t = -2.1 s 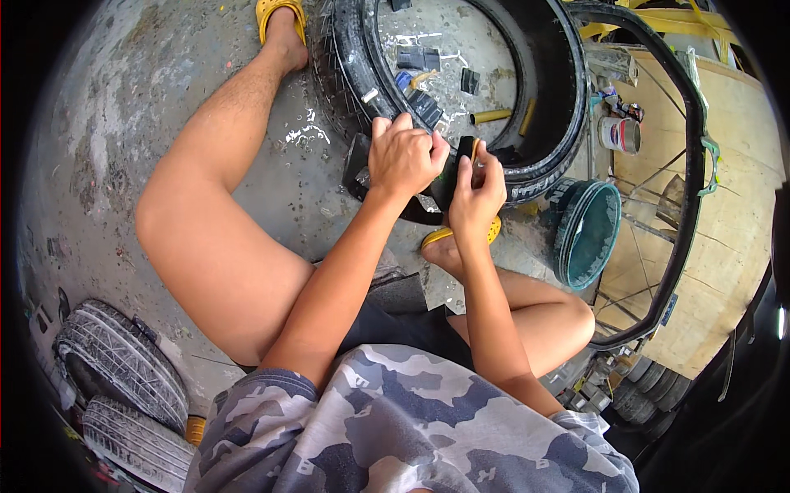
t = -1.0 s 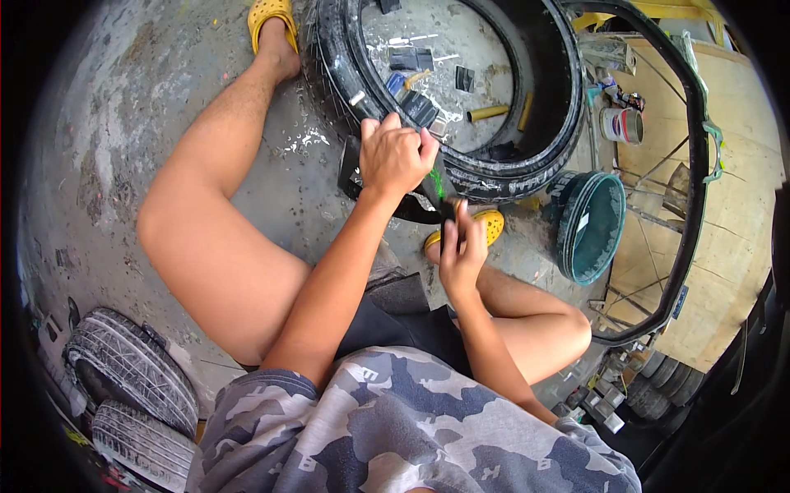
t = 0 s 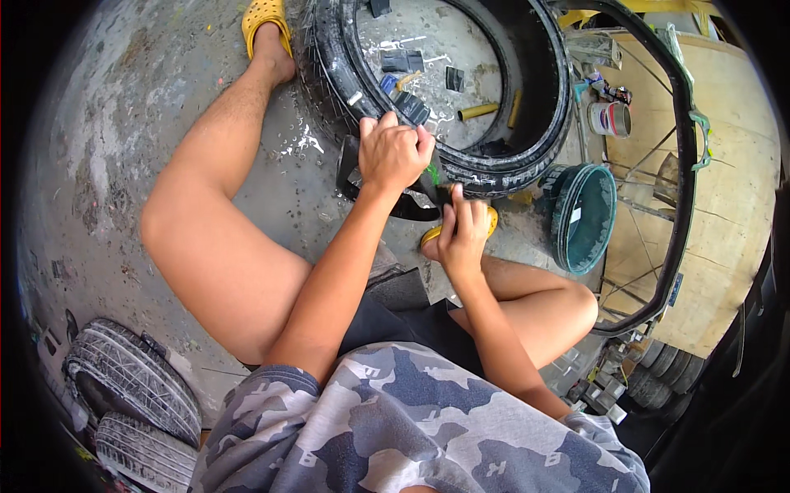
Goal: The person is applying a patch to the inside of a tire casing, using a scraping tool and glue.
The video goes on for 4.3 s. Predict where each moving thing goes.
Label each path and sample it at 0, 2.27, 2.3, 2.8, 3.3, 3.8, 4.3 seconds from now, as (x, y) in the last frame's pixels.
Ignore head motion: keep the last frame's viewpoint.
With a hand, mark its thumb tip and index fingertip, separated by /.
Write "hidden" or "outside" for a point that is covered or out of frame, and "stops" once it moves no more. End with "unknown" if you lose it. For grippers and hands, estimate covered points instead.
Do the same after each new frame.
black sanding block with wooden core: (447, 210) (445, 185) (445, 175) (443, 194) (442, 176) (442, 191) (441, 179)
right hand: (446, 200)/(453, 176) (445, 184)/(453, 167) (445, 174)/(453, 158) (443, 189)/(450, 174) (444, 170)/(452, 157) (441, 192)/(450, 173) (442, 178)/(448, 154)

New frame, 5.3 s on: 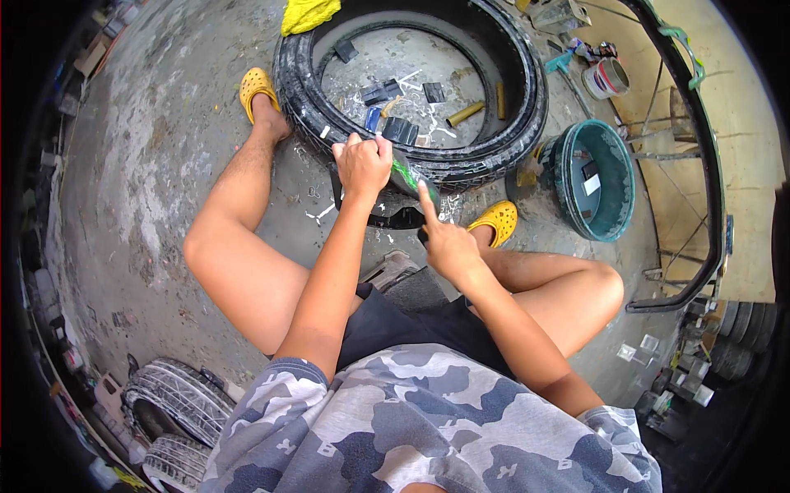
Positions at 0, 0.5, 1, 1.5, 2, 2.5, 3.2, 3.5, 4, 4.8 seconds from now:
black sanding block with wooden core: (426, 239) (424, 272) (405, 260) (422, 262) (443, 177) (445, 179) (447, 161) (447, 167) (466, 190) (449, 157)
curved black plastic part with green patches: (397, 189) (392, 186) (384, 185) (385, 185) (396, 178) (406, 180) (411, 181) (407, 181) (419, 178) (418, 179)
left hand: (381, 136)/(374, 156) (375, 134)/(367, 152) (371, 132)/(362, 150) (367, 127)/(357, 147) (369, 123)/(368, 148) (381, 129)/(381, 153) stops
right hand: (432, 237)/(424, 180) (421, 242)/(432, 180) (403, 230)/(415, 166) (425, 239)/(433, 191) (447, 187)/(440, 160) (451, 177)/(439, 148) (454, 175)/(445, 147) (453, 174)/(443, 146) (461, 190)/(454, 163) (452, 172)/(439, 144)

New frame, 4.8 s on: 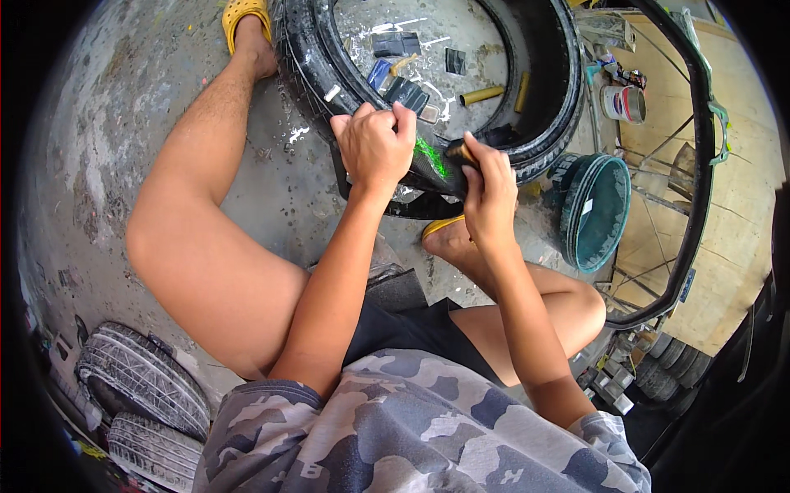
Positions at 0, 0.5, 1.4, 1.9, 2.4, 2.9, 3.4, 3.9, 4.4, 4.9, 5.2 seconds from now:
black sanding block with wooden core: (465, 160) (455, 190) (457, 144) (464, 201) (467, 172) (475, 199) (467, 174) (559, 159) (598, 178) (599, 133) (586, 136)
curved black plastic part with green patches: (421, 176) (410, 176) (415, 175) (414, 177) (414, 176) (413, 176) (406, 174) (400, 171) (391, 172) stops
left hand: (392, 105)/(386, 134) (390, 106)/(386, 134) (394, 106)/(388, 134) (394, 105)/(387, 134) (391, 107)/(387, 135) (389, 106)/(384, 134) (382, 104)/(376, 131) (374, 104)/(367, 130) (362, 103)/(354, 134) (356, 106)/(348, 139) (362, 103)/(353, 133)
right hand: (463, 177)/(459, 143) (459, 196)/(456, 159) (462, 158)/(462, 124) (469, 199)/(467, 175) (468, 180)/(471, 156) (470, 197)/(476, 175) (466, 181)/(471, 158) (556, 151)/(553, 125) (609, 165)/(607, 152) (606, 109)/(599, 92) (582, 111)/(577, 96)

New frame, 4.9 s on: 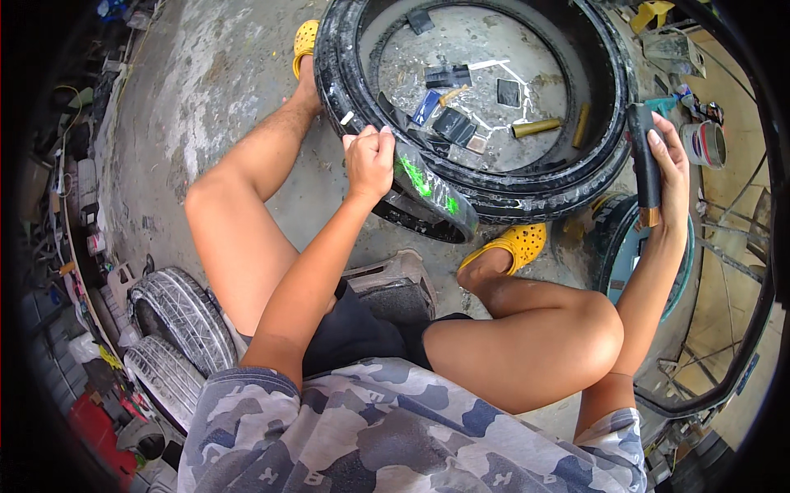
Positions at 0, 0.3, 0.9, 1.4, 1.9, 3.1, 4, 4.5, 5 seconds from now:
black sanding block with wooden core: (644, 165) (615, 162) (470, 220) (476, 223) (471, 178) (446, 217) (454, 193) (432, 141) (433, 188)
left hand: (391, 129)/(386, 157) (397, 126)/(394, 152) (409, 123)/(408, 149) (413, 128)/(412, 152) (413, 128)/(411, 154) (411, 130)/(410, 156) (411, 129)/(412, 155) stops
right hand: (647, 132)/(643, 114) (603, 129)/(602, 114) (472, 205)/(488, 183) (480, 211)/(489, 182) (477, 188)/(486, 156) (450, 219)/(457, 182) (456, 194)/(461, 157) (435, 158)/(442, 123) (435, 180)/(441, 148)

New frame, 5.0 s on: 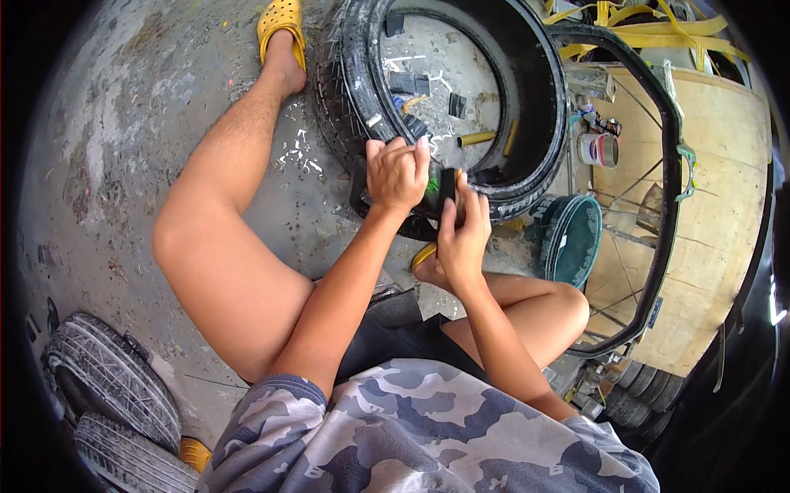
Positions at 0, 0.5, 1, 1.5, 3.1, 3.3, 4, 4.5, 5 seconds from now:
black sanding block with wooden core: (449, 198) (453, 146) (448, 176) (452, 180) (449, 186) (448, 185) (473, 202) (447, 156) (446, 190)
left hand: (425, 140)/(421, 165) (428, 141)/(423, 165) (430, 146)/(422, 169) (430, 144)/(423, 167) (427, 149)/(421, 170) (427, 154)/(421, 171) (439, 174)/(419, 170) (424, 151)/(413, 173) (429, 156)/(417, 176)
right hand: (451, 191)/(461, 164) (452, 150)/(463, 127) (449, 176)/(459, 147) (456, 171)/(467, 147) (449, 174)/(461, 149) (447, 180)/(459, 157) (481, 186)/(487, 171) (446, 166)/(462, 141) (450, 186)/(460, 158)

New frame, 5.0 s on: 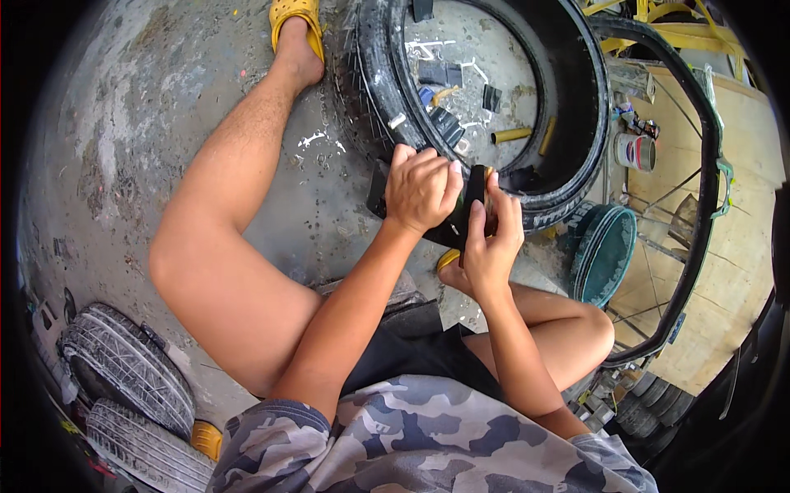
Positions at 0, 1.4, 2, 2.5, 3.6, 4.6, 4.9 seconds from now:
black sanding block with wooden core: (478, 200) (624, 216) (597, 218) (562, 220) (576, 187) (596, 180) (599, 181)
curved black plastic part with green patches: (446, 214) (445, 219) (440, 215) (425, 212) (418, 199) (499, 240) (490, 235)
left hand: (460, 160)/(446, 181) (457, 178)/(438, 182) (449, 177)/(432, 179) (443, 173)/(427, 171) (438, 167)/(417, 157) (509, 211)/(488, 190) (483, 251)/(479, 185)
right hand: (482, 196)/(495, 165) (629, 207)/(641, 205) (575, 231)/(569, 225) (571, 214)/(561, 190) (591, 205)/(584, 175) (601, 200)/(595, 182) (602, 202)/(596, 181)

